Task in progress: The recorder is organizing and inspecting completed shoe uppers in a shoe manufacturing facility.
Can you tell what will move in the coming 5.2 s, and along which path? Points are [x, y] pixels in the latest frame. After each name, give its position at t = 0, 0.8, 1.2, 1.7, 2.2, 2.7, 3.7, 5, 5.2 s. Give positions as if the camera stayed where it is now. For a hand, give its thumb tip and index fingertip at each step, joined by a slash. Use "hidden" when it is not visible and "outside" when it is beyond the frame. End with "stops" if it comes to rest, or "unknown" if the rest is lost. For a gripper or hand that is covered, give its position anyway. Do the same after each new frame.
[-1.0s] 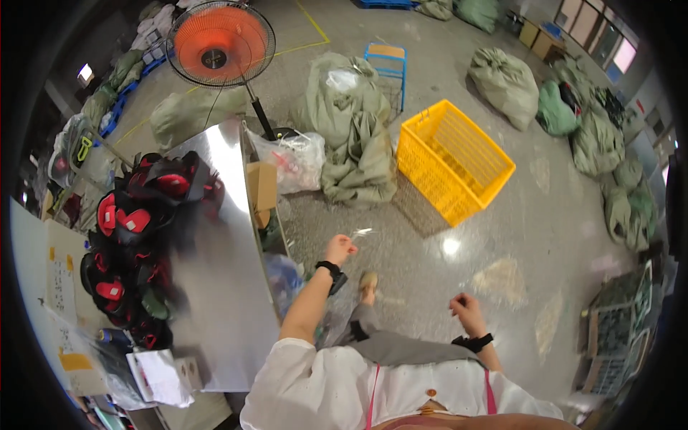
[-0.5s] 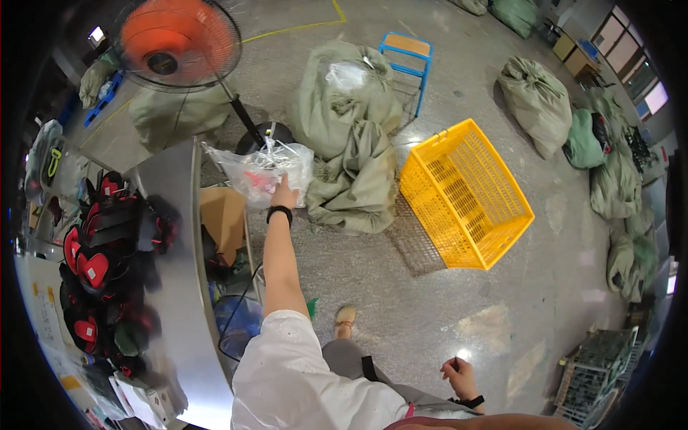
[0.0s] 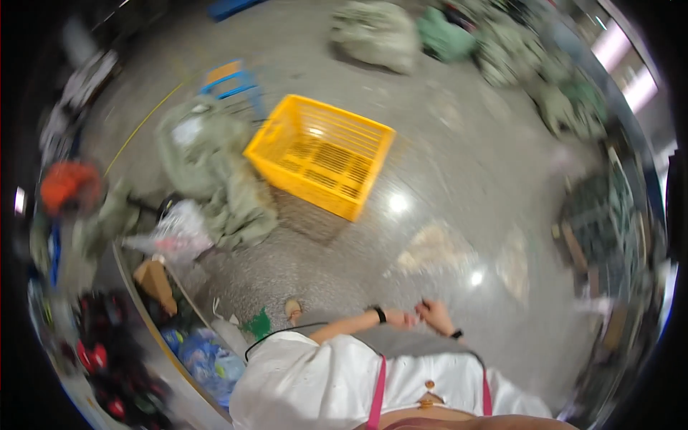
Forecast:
small dark thread snips: [423, 303] hidden hidden [579, 184] [587, 180] [594, 156] [616, 188] hidden hidden
left hand: [400, 317]/[405, 317] [460, 175]/[457, 173] [545, 176]/[543, 176] [543, 139]/[538, 139] [586, 133]/[585, 134] [574, 130]/[572, 129] [603, 153]/[602, 154] [633, 232]/[633, 234] [633, 241]/[632, 242]
right hand: [413, 308]/[413, 311] [508, 312]/[504, 314] [528, 269]/[524, 274] [579, 183]/[577, 187] [587, 178]/[585, 183] [595, 155]/[594, 158] [616, 187]/[614, 189] [633, 229]/[631, 229] [633, 228]/[632, 229]

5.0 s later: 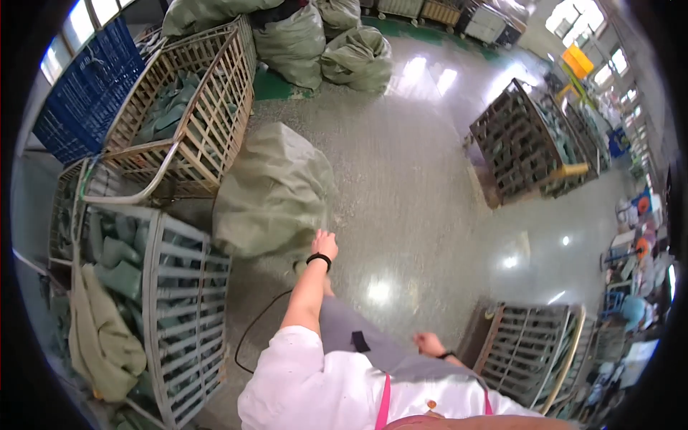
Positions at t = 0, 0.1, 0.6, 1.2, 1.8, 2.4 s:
large olive-green woven sack: [274, 191] [274, 191] [268, 169] [257, 191] [275, 167] [263, 170]
left hand: [335, 250]/[334, 242] [348, 221]/[349, 217] [266, 202]/[266, 192] [267, 193]/[270, 189] [236, 211]/[226, 214] [273, 182]/[260, 191]
right hand: [416, 339]/[417, 341] [419, 342]/[420, 343] [369, 228]/[369, 213] [296, 193]/[278, 187] [300, 81]/[292, 83] [282, 143]/[278, 148]

